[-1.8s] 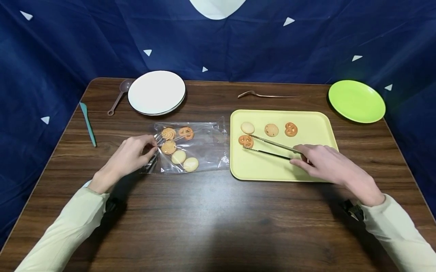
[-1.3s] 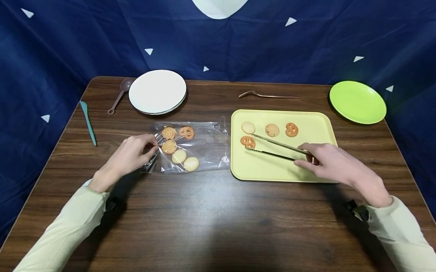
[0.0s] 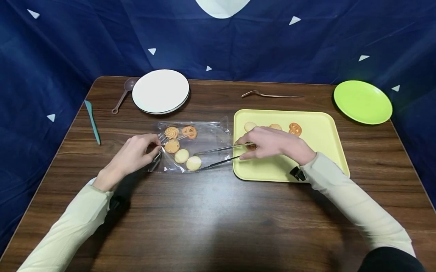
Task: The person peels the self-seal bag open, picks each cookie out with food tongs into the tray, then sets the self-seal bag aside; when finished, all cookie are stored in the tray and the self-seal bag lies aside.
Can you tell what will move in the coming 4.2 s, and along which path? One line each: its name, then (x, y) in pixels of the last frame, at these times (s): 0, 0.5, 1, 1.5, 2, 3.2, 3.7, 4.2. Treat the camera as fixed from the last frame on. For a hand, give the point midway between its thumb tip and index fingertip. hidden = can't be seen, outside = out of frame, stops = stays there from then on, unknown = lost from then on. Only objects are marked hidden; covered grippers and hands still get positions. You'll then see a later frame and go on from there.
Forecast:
metal food tongs: (228, 155) (229, 155) (261, 147) (300, 151) (309, 155) (235, 141) (222, 139) (227, 138)
pale round cookie: (193, 163) (197, 160) (222, 146) (262, 143) (271, 145) hidden hidden hidden
right hand: (234, 156) (238, 156) (266, 151) (307, 156) (317, 164) (240, 148) (224, 145) (229, 144)

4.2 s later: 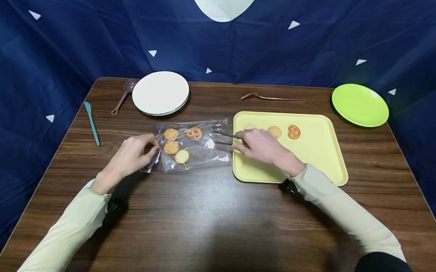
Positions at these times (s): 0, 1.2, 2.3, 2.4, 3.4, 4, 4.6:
metal food tongs: (227, 140) (322, 158) (281, 148) (268, 146) (216, 149) (220, 150) (260, 149)
pretzel-shaped cookie: (194, 134) (286, 145) (293, 149) stops
pale round cookie: (182, 156) (182, 156) (182, 156) (182, 156) (182, 156) (187, 154) (225, 146)
right hand: (229, 146) (330, 165) (291, 159) (276, 154) (224, 152) (225, 151) (267, 154)

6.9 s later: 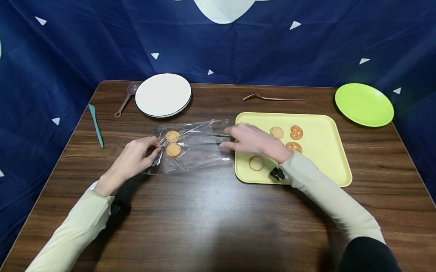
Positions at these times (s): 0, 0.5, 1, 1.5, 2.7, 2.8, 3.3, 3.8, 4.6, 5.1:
metal food tongs: (213, 140) (204, 137) (206, 137) (225, 140) (316, 170) (317, 171) (317, 169) (263, 144) (212, 146) (213, 148)
swirl butter cookie: (172, 137) (172, 137) (176, 135) (191, 139) (274, 164) stops
right hand: (219, 145) (208, 142) (212, 141) (231, 147) (325, 177) (326, 178) (327, 176) (272, 151) (218, 146) (219, 152)

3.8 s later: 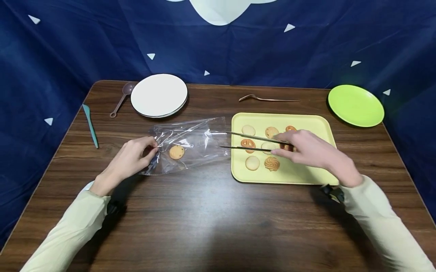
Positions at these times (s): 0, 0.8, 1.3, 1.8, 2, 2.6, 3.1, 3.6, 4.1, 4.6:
metal food tongs: (259, 144) (208, 146) (209, 147) (237, 146) (255, 147) (315, 164) (335, 178) (335, 180) (361, 157) (374, 161)
chocolate chip cookie: (176, 152) (176, 152) (177, 153) (201, 147) (218, 145) (275, 152) (292, 164) stops
right hand: (268, 150) (214, 146) (215, 151) (242, 150) (260, 150) (324, 173) (344, 185) (346, 189) (370, 174) (379, 172)

